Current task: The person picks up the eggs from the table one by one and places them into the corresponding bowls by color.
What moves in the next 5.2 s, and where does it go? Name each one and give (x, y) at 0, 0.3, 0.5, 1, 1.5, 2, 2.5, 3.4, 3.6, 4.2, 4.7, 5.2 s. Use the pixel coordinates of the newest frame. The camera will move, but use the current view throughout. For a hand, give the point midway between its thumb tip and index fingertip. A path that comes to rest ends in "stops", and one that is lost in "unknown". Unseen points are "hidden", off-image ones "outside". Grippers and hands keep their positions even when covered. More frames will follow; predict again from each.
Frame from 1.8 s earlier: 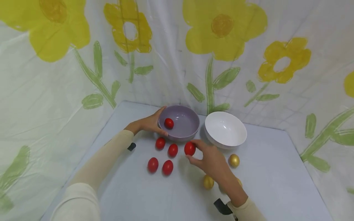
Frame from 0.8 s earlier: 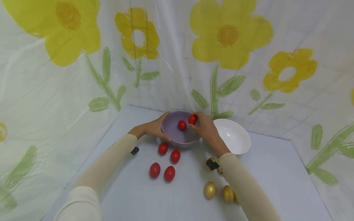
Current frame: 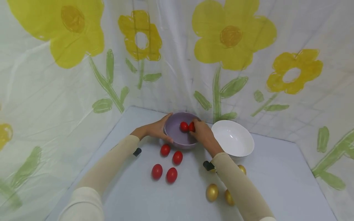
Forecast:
red egg: (192, 126) (189, 128) (186, 127) stops
red egg: (171, 175) (171, 175) (171, 175) (171, 175) (171, 175) (171, 175) (171, 175) (172, 173) (172, 173) (192, 130) (196, 119) (194, 127)
right hand: (189, 128) (186, 128) (184, 128) (182, 127) (183, 127) (190, 110) (185, 138) (169, 173) (169, 173) (189, 133) (193, 120) (193, 129)

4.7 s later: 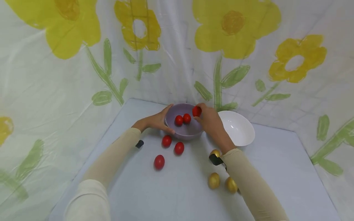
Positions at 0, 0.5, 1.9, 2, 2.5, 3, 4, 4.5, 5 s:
red egg: (197, 111) (195, 119) stops
red egg: (179, 148) (179, 148) (179, 148) (179, 148) (179, 148) (179, 148) (180, 149) (187, 130) (189, 118)
right hand: (194, 112) (193, 120) (192, 115) (192, 113) (186, 122) (177, 146) (177, 151) (184, 132) (186, 121)

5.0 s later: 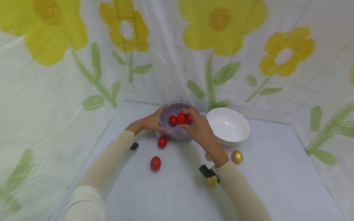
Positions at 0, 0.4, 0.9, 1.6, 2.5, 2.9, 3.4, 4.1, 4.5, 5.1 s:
red egg: (182, 118) (180, 123) (176, 127) (175, 128) (186, 130) stops
red egg: (155, 163) (155, 163) (155, 163) (155, 163) (155, 163) (155, 163) (156, 163) (171, 138) (184, 110) (187, 115)
right hand: (179, 120) (177, 124) (172, 127) (172, 129) (162, 133) (155, 162) (154, 165) (169, 139) (182, 112) (184, 117)

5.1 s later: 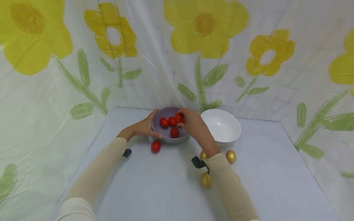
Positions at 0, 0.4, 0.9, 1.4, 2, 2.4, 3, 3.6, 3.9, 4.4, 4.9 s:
red egg: (179, 118) (178, 128) (174, 130) (173, 131) hidden hidden (181, 130) stops
red egg: (156, 147) (156, 147) (156, 147) (156, 147) (156, 147) (156, 147) (156, 147) (154, 149) (152, 150) (153, 151) (162, 134)
right hand: (176, 119) (176, 130) (171, 131) (171, 133) (166, 126) (159, 120) (152, 148) (152, 151) (149, 151) (149, 153) (158, 136)

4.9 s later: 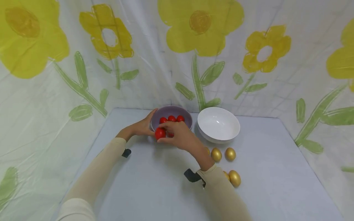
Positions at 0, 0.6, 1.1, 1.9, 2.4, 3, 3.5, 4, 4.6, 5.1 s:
left hand: (157, 122) (156, 122) (157, 122) (157, 122) (157, 122) (157, 122) (157, 122) (157, 122) (157, 116) (199, 137)
right hand: (156, 136) (158, 129) (159, 130) (160, 121) (174, 101) (228, 92) (236, 121) (231, 126) stops

